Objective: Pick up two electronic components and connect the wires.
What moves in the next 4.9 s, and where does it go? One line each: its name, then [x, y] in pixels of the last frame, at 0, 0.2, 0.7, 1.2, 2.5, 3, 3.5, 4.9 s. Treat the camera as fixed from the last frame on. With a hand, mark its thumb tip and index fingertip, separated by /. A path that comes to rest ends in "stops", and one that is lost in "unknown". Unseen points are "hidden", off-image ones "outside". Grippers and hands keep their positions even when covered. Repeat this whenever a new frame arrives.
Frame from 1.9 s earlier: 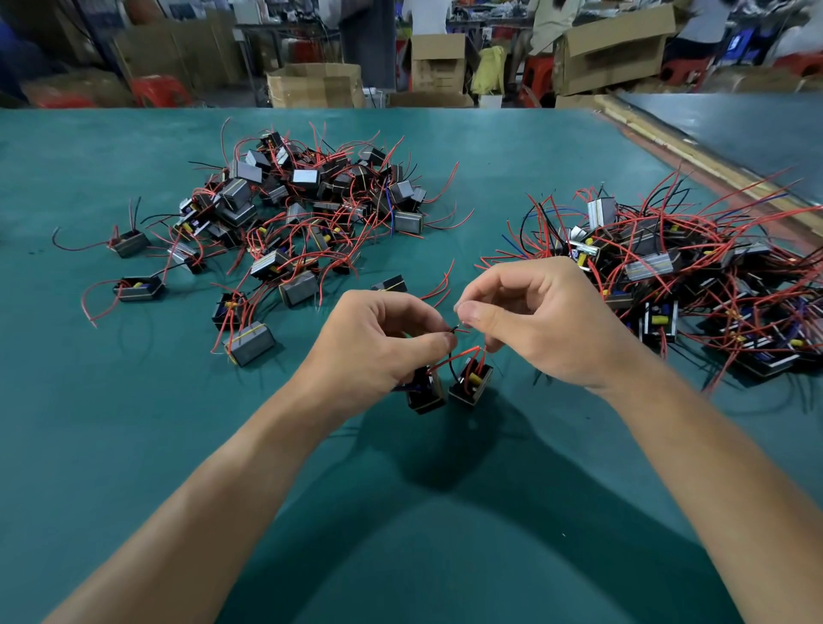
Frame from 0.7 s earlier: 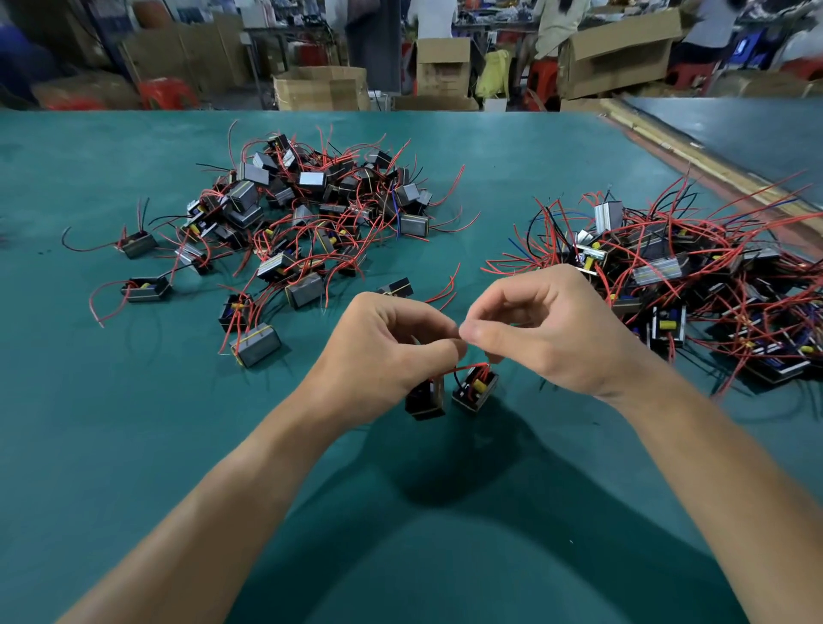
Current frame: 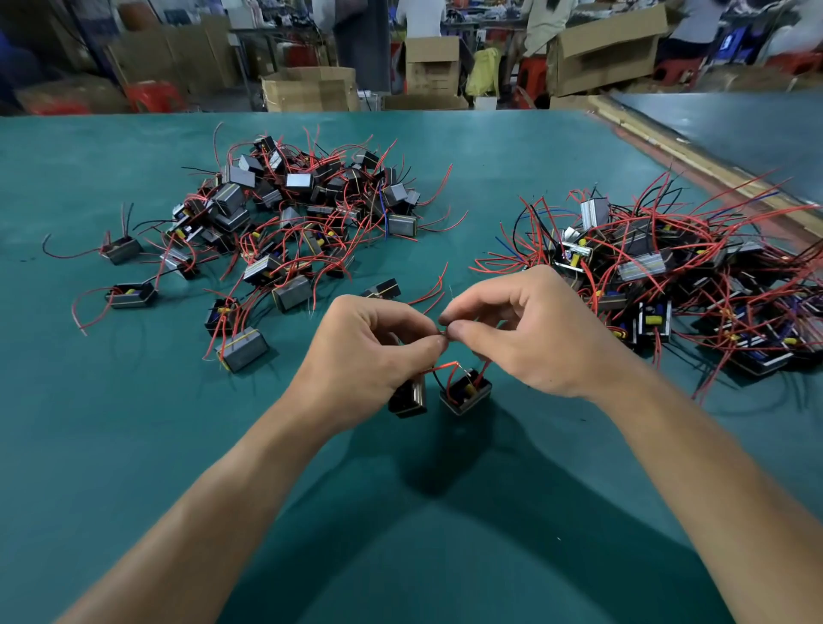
black electronic module with wires: [408, 398] [408, 399] [408, 397] [408, 398] [415, 402] [413, 402] [420, 409] [415, 401]
left hand: [440, 340]/[436, 353] [443, 340]/[444, 350] [440, 330]/[438, 344] [437, 340]/[439, 352] [454, 341]/[453, 351] [441, 338]/[441, 352] [448, 357]/[453, 365] [439, 335]/[438, 349]
right hand: [446, 325]/[439, 330] [447, 328]/[435, 327] [445, 324]/[444, 315] [445, 336]/[437, 335] [445, 335]/[453, 342] [448, 333]/[443, 327] [454, 357]/[461, 366] [454, 346]/[445, 329]

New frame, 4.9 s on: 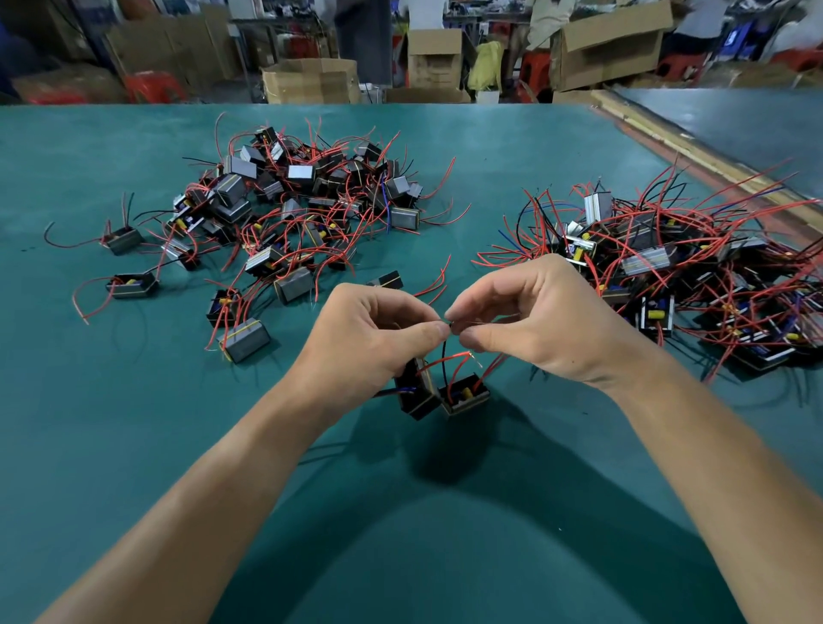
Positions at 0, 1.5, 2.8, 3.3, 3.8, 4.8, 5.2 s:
black electronic module with wires: [417, 392] [420, 404] [418, 374] [447, 310] hidden hidden hidden
black electronic module with yellow part and wires: [464, 395] [462, 397] [452, 371] [485, 312] hidden hidden hidden
gray-sided electronic module with wires: [244, 340] [244, 340] [244, 340] [244, 340] [307, 348] [428, 365] [428, 373]
gray-sided electronic module with wires: [370, 295] [370, 295] [370, 295] [370, 295] [370, 295] [447, 321] [479, 230]
left hand: [442, 328]/[441, 341] [449, 339]/[450, 353] [412, 293]/[415, 299] [387, 265]/[386, 273] [325, 308]/[272, 284] [402, 360]/[414, 305] [387, 359]/[413, 343]
right hand: [456, 339]/[448, 321] [462, 294]/[470, 317] [400, 410]/[408, 362] [428, 340]/[442, 317] [585, 242]/[643, 220] [464, 293]/[455, 308] [534, 216]/[514, 211]

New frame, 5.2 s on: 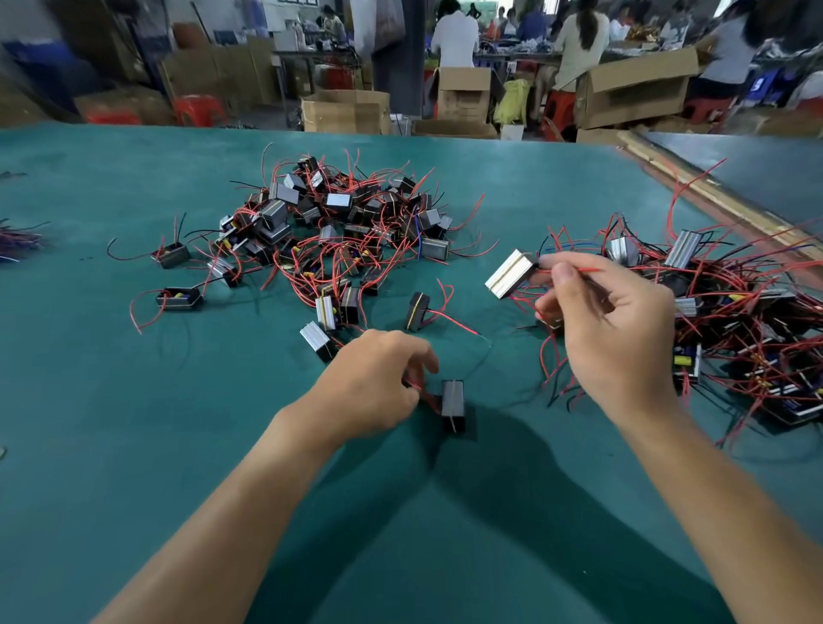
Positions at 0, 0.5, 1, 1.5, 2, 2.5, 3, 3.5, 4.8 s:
gray-sided electronic module with wires: [453, 404] [436, 377] [442, 382] [441, 388] [439, 385] [442, 388] [438, 382] [425, 397] [455, 390]
gray-sided electronic module with wires: [511, 273] [486, 394] [472, 395] [470, 401] [488, 436] [490, 434] [491, 431] [493, 423] [514, 453]
left hand: [411, 387]/[438, 373] [426, 356]/[420, 356] [447, 356]/[443, 344] [409, 406]/[452, 348] [447, 369]/[439, 347] [430, 373]/[438, 340] [433, 358]/[423, 347] [437, 348]/[397, 360] [438, 381]/[437, 363]
right hand: [563, 262]/[544, 257] [487, 355]/[489, 367] [485, 365]/[492, 382] [456, 409]/[454, 389] [445, 411]/[448, 391] [449, 399]/[431, 347] [452, 391]/[464, 388] [466, 382]/[474, 383] [465, 402]/[446, 380]

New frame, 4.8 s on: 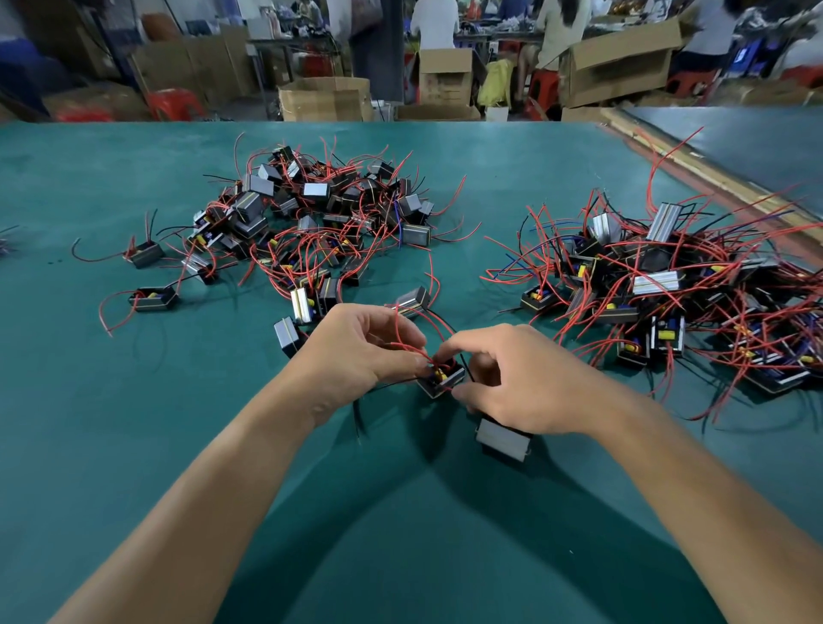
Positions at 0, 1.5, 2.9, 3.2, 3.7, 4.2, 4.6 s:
gray-sided electronic module with wires: [441, 377] [444, 362] [421, 383] [421, 381] [421, 387] [412, 397] [406, 405]
gray-sided electronic module with wires: [504, 437] [509, 425] [495, 422] [489, 418] stops
left hand: [424, 369]/[421, 350] [438, 381]/[441, 360] [435, 355]/[418, 335] [381, 356]/[408, 334] [442, 355]/[437, 368] [423, 342]/[448, 343] [437, 342]/[452, 340]
right hand: [452, 388]/[431, 367] [465, 372]/[446, 359] [457, 359]/[440, 339] [459, 355]/[457, 337] [454, 354]/[453, 353] [458, 347]/[457, 342] [448, 356]/[448, 343]

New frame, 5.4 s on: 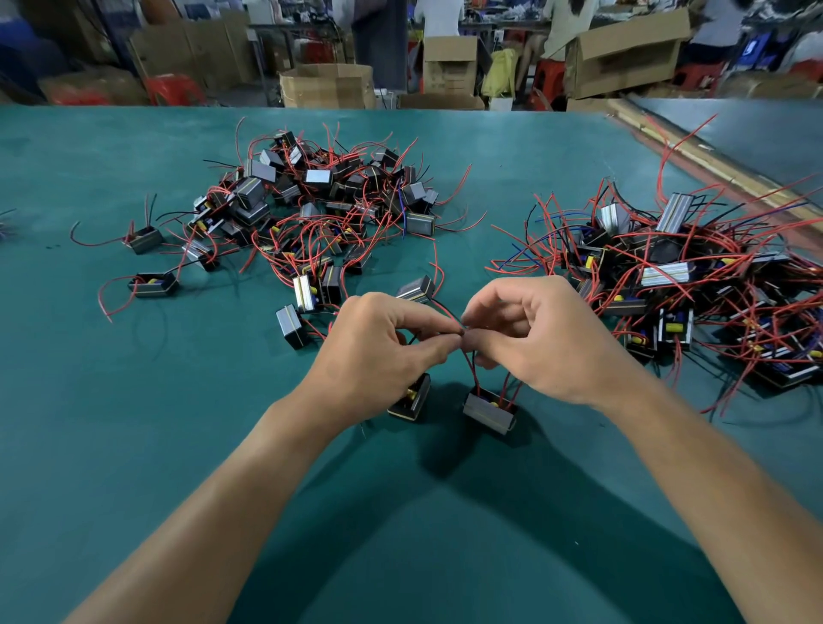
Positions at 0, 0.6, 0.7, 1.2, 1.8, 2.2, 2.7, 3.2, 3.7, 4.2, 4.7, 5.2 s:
gray-sided electronic module with wires: [410, 398] [409, 397] [408, 398] [407, 412] [418, 409] [424, 397] [424, 397] [426, 395] [429, 394] [428, 405] [428, 400] [426, 394]
gray-sided electronic module with wires: [490, 410] [492, 408] [491, 409] [492, 428] [493, 429] [491, 413] [487, 408] [486, 410] [487, 408] [483, 410] [489, 410] [484, 404]
left hand: [453, 337]/[461, 337] [456, 332]/[457, 346] [456, 333]/[454, 349] [471, 367]/[455, 384] [475, 368]/[469, 371] [479, 338]/[471, 343] [464, 338]/[463, 347] [462, 345]/[462, 353] [463, 331]/[464, 346] [471, 347]/[471, 364] [467, 339]/[472, 353] [456, 325]/[458, 339]
right hand: [461, 339]/[467, 331] [469, 339]/[462, 345] [476, 342]/[461, 344] [461, 367]/[459, 354] [460, 355]/[477, 366] [462, 326]/[476, 328] [469, 336]/[459, 340] [465, 347]/[478, 367] [475, 352]/[477, 352] [463, 346]/[478, 353] [475, 345]/[480, 351] [480, 323]/[487, 332]

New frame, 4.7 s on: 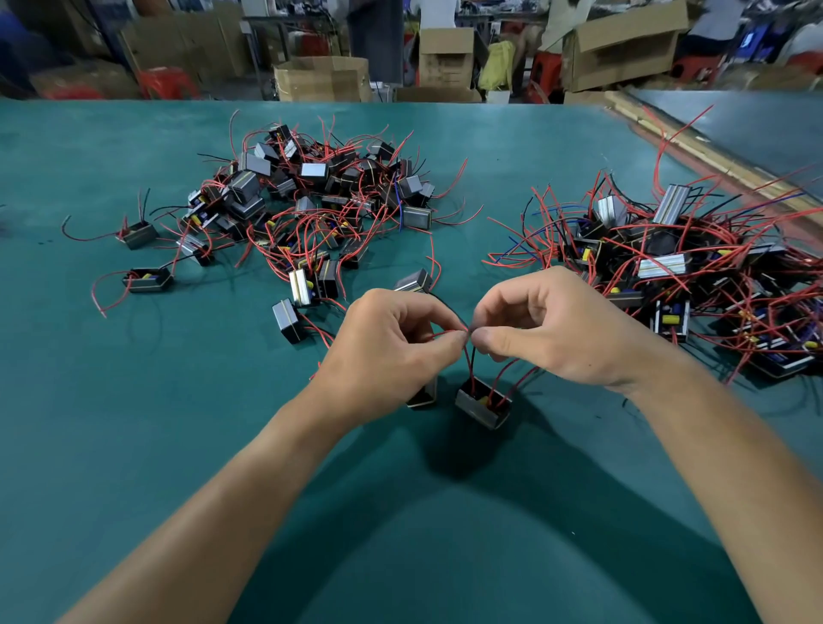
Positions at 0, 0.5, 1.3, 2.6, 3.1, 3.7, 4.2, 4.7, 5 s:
gray-sided electronic module with wires: [484, 403] [479, 397] [463, 392] [501, 416] [478, 402] [473, 401] [478, 410] stops
left hand: [462, 333]/[466, 346] [451, 319]/[452, 333] [466, 328]/[472, 330] [472, 372]/[488, 366] [450, 326]/[456, 350] [460, 346]/[477, 361] [450, 340]/[473, 352] [455, 341]/[458, 350] [454, 345]/[465, 347]
right hand: [469, 338]/[475, 344] [475, 317]/[481, 326] [484, 304]/[487, 319] [467, 321]/[472, 335] [471, 319]/[474, 331] [460, 332]/[458, 339] [461, 329]/[459, 335] stops

